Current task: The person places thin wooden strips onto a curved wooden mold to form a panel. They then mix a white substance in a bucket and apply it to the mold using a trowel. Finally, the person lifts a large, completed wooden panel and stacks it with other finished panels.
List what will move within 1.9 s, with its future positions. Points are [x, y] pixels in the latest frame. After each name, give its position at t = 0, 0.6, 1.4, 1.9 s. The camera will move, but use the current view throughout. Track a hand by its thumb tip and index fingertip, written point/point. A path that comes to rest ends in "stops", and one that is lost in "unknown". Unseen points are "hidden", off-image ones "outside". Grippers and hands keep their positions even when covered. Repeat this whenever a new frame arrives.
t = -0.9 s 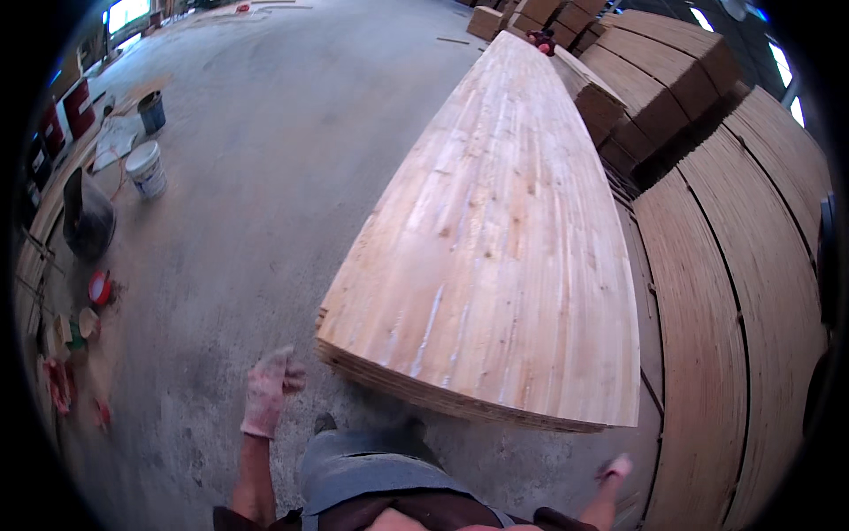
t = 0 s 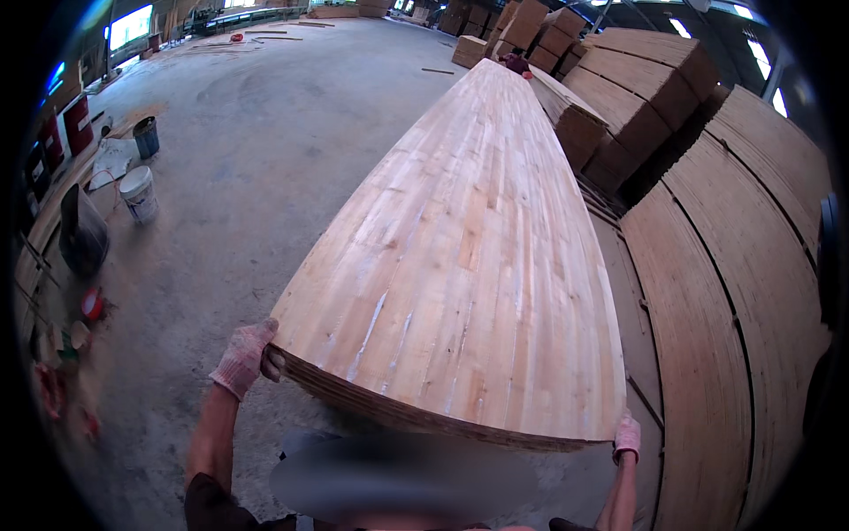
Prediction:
large light wooden panel: [474, 259] [471, 286] [467, 267] [451, 269]
left hand: [272, 319]/[279, 342] [268, 303]/[270, 334] [276, 322]/[281, 345] [293, 317]/[286, 303]

